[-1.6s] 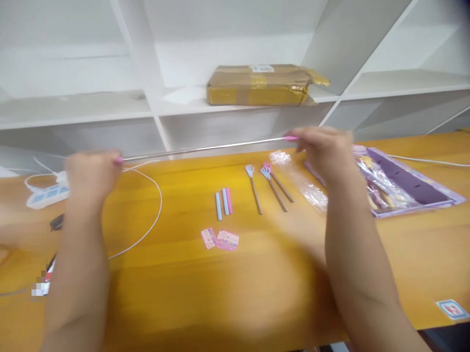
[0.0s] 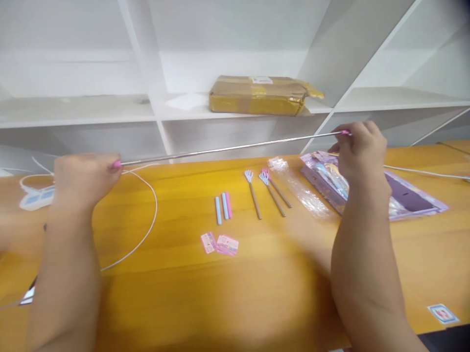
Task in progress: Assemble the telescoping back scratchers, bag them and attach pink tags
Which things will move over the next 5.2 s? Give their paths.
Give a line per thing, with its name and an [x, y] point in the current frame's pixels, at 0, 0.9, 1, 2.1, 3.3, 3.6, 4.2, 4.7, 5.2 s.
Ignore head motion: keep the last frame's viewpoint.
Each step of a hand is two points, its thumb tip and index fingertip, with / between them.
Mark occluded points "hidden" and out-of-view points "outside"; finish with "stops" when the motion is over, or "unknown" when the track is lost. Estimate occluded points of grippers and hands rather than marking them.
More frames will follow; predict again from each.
pink telescoping back scratcher with pink handle: [224, 149] [222, 151] [223, 152] [207, 193] [204, 176] [206, 149] [209, 146] [218, 150] [218, 154]
left hand: [113, 168]/[104, 177] [100, 169]/[92, 177] [106, 169]/[101, 180] [189, 197]/[189, 201] unknown
right hand: [340, 136]/[331, 136] [332, 139]/[335, 140] [328, 136]/[333, 140] [229, 184]/[231, 188] [246, 163]/[249, 170] [319, 145]/[310, 138] [338, 138]/[339, 118] [337, 144]/[335, 144] [325, 144]/[319, 154]

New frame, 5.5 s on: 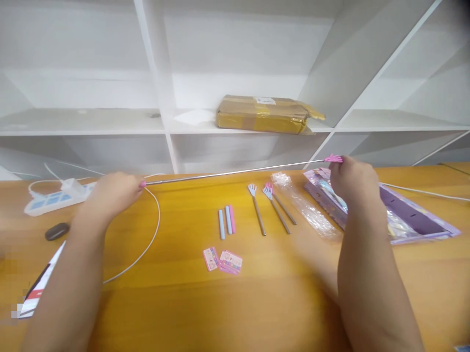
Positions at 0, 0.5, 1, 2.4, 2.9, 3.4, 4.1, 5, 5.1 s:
pink telescoping back scratcher with pink handle: [229, 173] [207, 205] [215, 230] [212, 229] [213, 229] [212, 226] [211, 222] [225, 243] [235, 253]
clear plastic bag: [308, 209] [308, 209] [308, 209] [308, 209] [308, 209] [308, 209] [307, 204] [296, 226] [273, 281]
left hand: [140, 185]/[133, 197] [195, 215]/[194, 224] [217, 235]/[213, 243] [213, 230]/[213, 240] [214, 230]/[213, 242] unknown
right hand: [333, 161]/[326, 169] [244, 195]/[246, 196] [258, 226]/[260, 230] unknown

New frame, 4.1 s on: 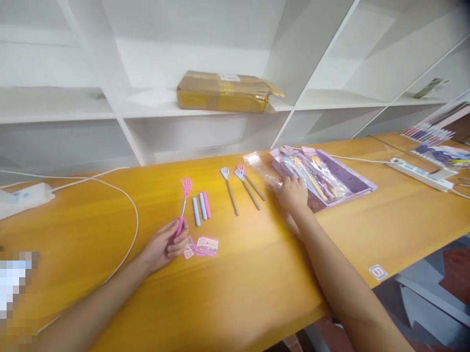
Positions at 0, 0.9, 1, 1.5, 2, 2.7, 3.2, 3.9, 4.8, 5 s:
pink telescoping back scratcher with pink handle: [182, 214] [195, 233] [206, 240] [206, 238] [243, 206] [214, 228] [215, 228] [212, 233] [187, 231] [183, 234]
clear plastic bag: [272, 182] [258, 205] [238, 261] [186, 247] [175, 236] [160, 222] [163, 223] [165, 226] [159, 223] [168, 229]
left hand: [181, 222]/[185, 229] [196, 255]/[210, 238] [204, 280]/[221, 253] [210, 272]/[211, 277] [186, 238]/[190, 242] [165, 220]/[163, 220] [177, 227]/[172, 227] [179, 232]/[176, 229] [164, 221]/[166, 223] [174, 228]/[177, 232]
right hand: [270, 184]/[282, 183] [258, 216]/[254, 212] [240, 256]/[235, 256] [221, 247]/[217, 235] [242, 209]/[233, 215] [222, 231]/[217, 229] [221, 232]/[217, 230] [217, 237]/[211, 233] [216, 245]/[215, 245] [215, 249]/[217, 252]

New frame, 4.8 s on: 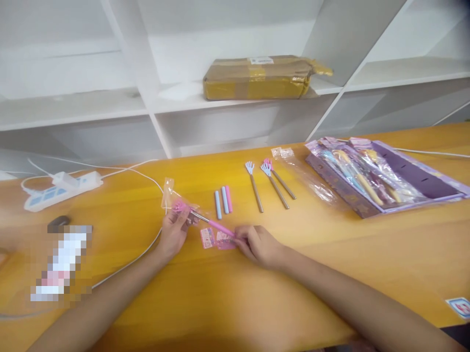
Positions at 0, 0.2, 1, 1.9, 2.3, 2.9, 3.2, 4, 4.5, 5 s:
pink telescoping back scratcher with pink handle: [209, 222] [205, 224] [192, 225] [194, 231] [194, 223] [195, 223] [200, 230] [205, 228] [201, 234] [213, 259]
clear plastic bag: [184, 211] [191, 218] [173, 211] [189, 227] [192, 221] [194, 222] [196, 225] [200, 221] [196, 227] [208, 249]
left hand: [188, 210]/[189, 212] [197, 218]/[199, 222] [206, 229]/[213, 236] [225, 258]/[229, 265] [221, 254]/[222, 260] [211, 240]/[214, 244] [218, 249]/[218, 248] [231, 270]/[233, 252] [231, 270]/[229, 265] [225, 302]/[225, 280]
right hand: [237, 238]/[237, 239] [236, 243]/[238, 245] [232, 252]/[233, 252] [226, 263]/[240, 262] [232, 286]/[232, 269] [238, 269]/[229, 272] [244, 278]/[233, 283] [225, 261]/[225, 251] [230, 263]/[240, 268] [228, 299]/[231, 300]

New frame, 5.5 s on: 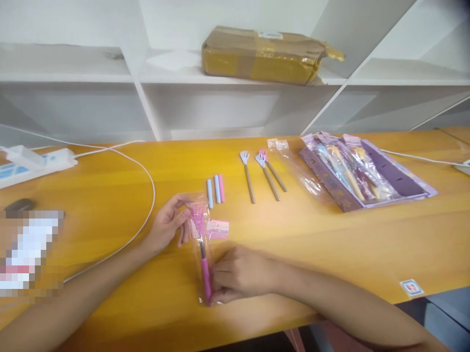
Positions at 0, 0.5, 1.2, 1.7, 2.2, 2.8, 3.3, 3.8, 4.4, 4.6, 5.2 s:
pink telescoping back scratcher with pink handle: [203, 256] [219, 306] [213, 305] [212, 309] [214, 308] [215, 310] [218, 307] [218, 300] stops
clear plastic bag: [203, 249] [219, 294] [213, 291] [212, 294] [214, 294] [216, 293] [218, 291] stops
pink paper tag: [218, 229] [218, 229] [226, 213] [225, 268] [218, 247] [229, 214] [235, 225] [226, 222] [223, 221] [221, 224] [219, 232]
left hand: [190, 209]/[191, 205] [219, 252]/[210, 255] [213, 242]/[217, 238] [212, 241]/[214, 237] [211, 244]/[215, 229] [214, 252]/[221, 229] [210, 258]/[226, 231] [202, 252]/[221, 222] [201, 249]/[220, 220] [201, 250]/[220, 219] [204, 252]/[223, 215]
right hand: [211, 309]/[218, 292] [228, 230]/[226, 222] [225, 217]/[221, 214] [231, 267]/[227, 266] [225, 246]/[221, 244] [230, 221]/[229, 215] [244, 224]/[237, 225] [233, 224]/[233, 222] [230, 223]/[224, 214] [228, 225]/[222, 215] [230, 228]/[218, 222]

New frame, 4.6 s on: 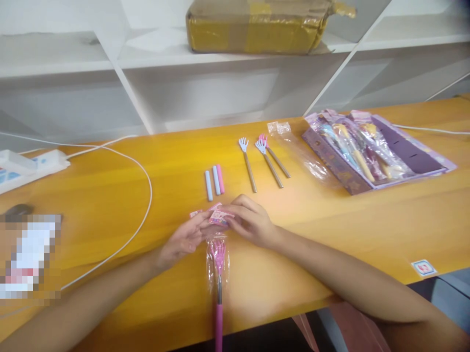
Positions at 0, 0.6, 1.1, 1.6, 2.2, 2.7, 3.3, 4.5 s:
pink telescoping back scratcher with pink handle: [219, 297] [220, 296] [222, 293] [224, 293] [221, 300] [220, 303] [220, 307] [359, 150]
clear plastic bag: [218, 286] [220, 283] [221, 281] [223, 281] [220, 288] [220, 291] [220, 294] [353, 143]
pink paper tag: [220, 217] [218, 226] [216, 225] [216, 224] [214, 233] [215, 235] [215, 237] [337, 104]
left hand: [199, 247]/[218, 212] [202, 249]/[222, 209] [201, 250]/[219, 205] [204, 254]/[212, 200] [213, 239]/[226, 218] [218, 235]/[227, 229] [216, 239]/[226, 223] [200, 236]/[227, 238]
right hand: [228, 218]/[220, 209] [230, 221]/[217, 216] [232, 222]/[218, 218] [222, 221]/[226, 190] [222, 237]/[217, 236] [221, 256]/[221, 245] [222, 240]/[205, 220] [358, 134]/[373, 134]

